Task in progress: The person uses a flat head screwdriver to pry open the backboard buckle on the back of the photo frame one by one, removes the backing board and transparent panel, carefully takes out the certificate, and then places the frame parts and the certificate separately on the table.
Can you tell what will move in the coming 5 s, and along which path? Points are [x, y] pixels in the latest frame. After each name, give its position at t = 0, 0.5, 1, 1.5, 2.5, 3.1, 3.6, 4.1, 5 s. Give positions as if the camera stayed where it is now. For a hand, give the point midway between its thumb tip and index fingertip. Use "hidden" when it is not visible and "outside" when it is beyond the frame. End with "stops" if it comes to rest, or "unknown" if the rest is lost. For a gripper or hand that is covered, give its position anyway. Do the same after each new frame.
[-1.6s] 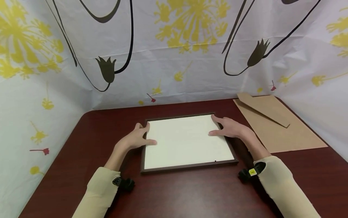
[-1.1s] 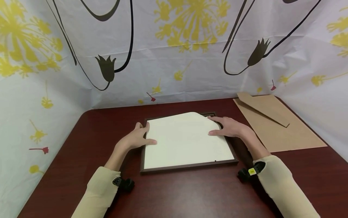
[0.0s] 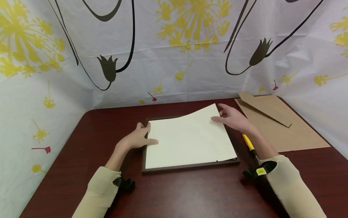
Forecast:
cream paper certificate: [188, 137] [187, 135] [185, 134] [182, 132] [174, 136] [178, 139] [176, 123] [173, 108] [178, 98]
left hand: [156, 131] [157, 130] [168, 126] [183, 126] [191, 128] [184, 128] [166, 117] [141, 107] [135, 96]
right hand: [217, 113] [213, 117] [210, 116] [199, 117] [190, 127] [191, 126] [200, 114] [206, 109] [223, 104]

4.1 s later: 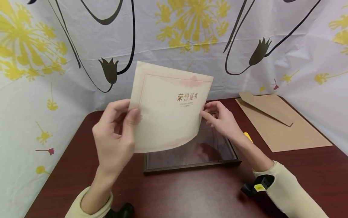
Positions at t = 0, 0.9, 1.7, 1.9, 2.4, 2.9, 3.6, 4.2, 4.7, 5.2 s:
cream paper certificate: [173, 108] [178, 99] [184, 116] [186, 124] [186, 129] [186, 134] [186, 131] [185, 129] [187, 125] [189, 106]
dark brown photo frame: [189, 142] [189, 142] [189, 142] [189, 142] [189, 142] [189, 146] [190, 155] [190, 155] [191, 168] [192, 169]
transparent plastic panel: [190, 148] [190, 148] [190, 148] [190, 148] [190, 148] [190, 162] [191, 165] [190, 164] [191, 168] [192, 169]
left hand: [141, 107] [136, 97] [149, 118] [152, 124] [153, 129] [152, 135] [152, 133] [152, 130] [153, 130] [155, 118]
right hand: [206, 109] [223, 103] [222, 115] [221, 119] [223, 125] [226, 131] [224, 127] [223, 128] [225, 124] [230, 106]

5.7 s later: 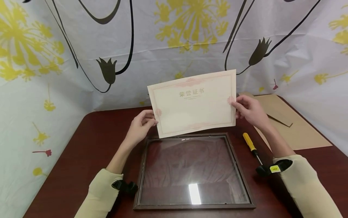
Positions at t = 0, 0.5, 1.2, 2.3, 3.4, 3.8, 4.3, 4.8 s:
cream paper certificate: [195, 104] [199, 99] [205, 107] [207, 117] [211, 116] stops
left hand: [159, 116] [165, 114] [171, 114] [176, 128] [182, 126] [177, 120] [168, 119] [158, 126]
right hand: [235, 104] [239, 102] [244, 108] [243, 118] [247, 118] [247, 113] [235, 113] [231, 126]

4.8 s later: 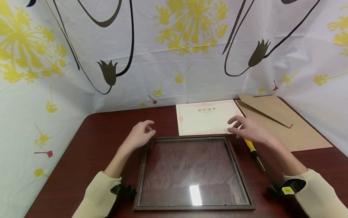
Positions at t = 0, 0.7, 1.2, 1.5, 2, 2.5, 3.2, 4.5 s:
left hand: [158, 127] [149, 142] [150, 143] [150, 138] [148, 133] [148, 134] [151, 144] [152, 146]
right hand: [231, 127] [230, 141] stops

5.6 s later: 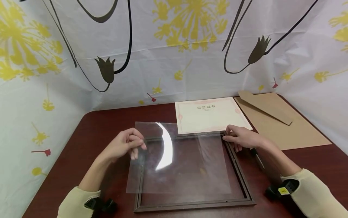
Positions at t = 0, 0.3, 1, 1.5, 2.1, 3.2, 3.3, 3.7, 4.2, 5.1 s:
transparent plastic panel: [179, 157] [174, 146] [160, 111] [145, 101] [134, 114] [139, 122] [139, 122] [143, 123] [146, 123] [148, 123]
left hand: [146, 141] [141, 134] [124, 107] [112, 99] [104, 101] [114, 109] [115, 111] [119, 118] [122, 120] [122, 120]

